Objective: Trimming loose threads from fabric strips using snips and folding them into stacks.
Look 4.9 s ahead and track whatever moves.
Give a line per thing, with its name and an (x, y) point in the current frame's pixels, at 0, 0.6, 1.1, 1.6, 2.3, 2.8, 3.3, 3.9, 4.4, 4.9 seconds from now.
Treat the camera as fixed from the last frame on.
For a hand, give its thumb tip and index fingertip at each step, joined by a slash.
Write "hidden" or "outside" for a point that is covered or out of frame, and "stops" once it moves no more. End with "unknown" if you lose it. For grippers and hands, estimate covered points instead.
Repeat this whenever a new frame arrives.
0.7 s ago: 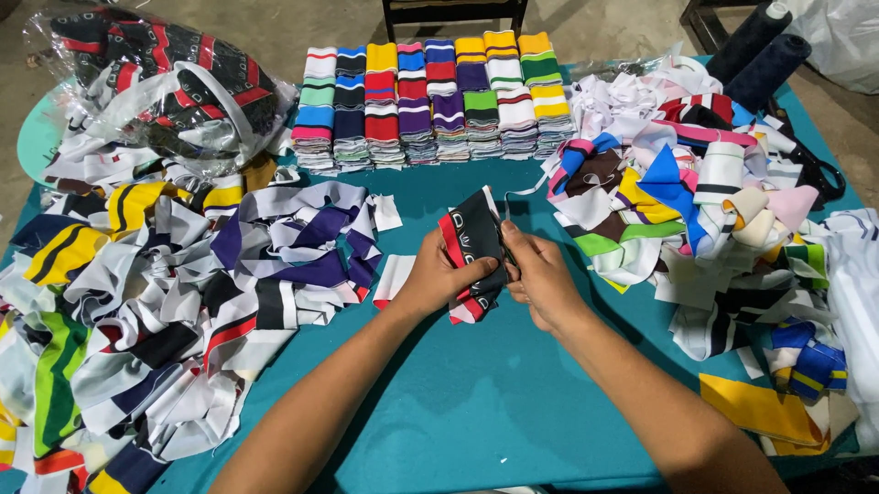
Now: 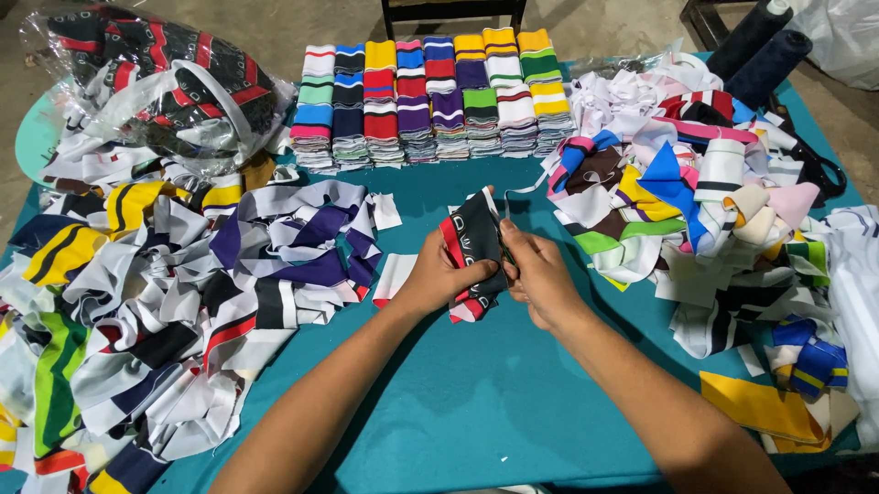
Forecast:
black and red patterned fabric strip: (475, 250) (476, 251) (476, 254) (464, 245) (426, 210) (447, 245) (440, 246) stops
thread snips: (505, 244) (506, 244) (505, 229) (542, 203) (482, 173) (466, 183) (476, 191) (450, 223) (449, 210) (449, 210)
thin white fabric trimming: (490, 203) (491, 206) (494, 209) (511, 227) (506, 254) (506, 254) hidden hidden hidden hidden
left hand: (504, 267)/(502, 232) (507, 269)/(506, 231) (501, 275)/(503, 241) (491, 253)/(488, 208) (376, 135)/(404, 141) (419, 178)/(426, 196) (420, 187)/(421, 193) (429, 193)/(418, 183) (440, 205)/(425, 185) (443, 202)/(425, 180)
right hand: (502, 220)/(505, 260) (505, 218)/(504, 257) (503, 217)/(501, 257) (530, 197)/(514, 214) (438, 170)/(457, 181) (442, 190)/(442, 193) (456, 182)/(455, 182) (453, 206)/(452, 250) (452, 189)/(453, 232) (451, 192)/(453, 234)

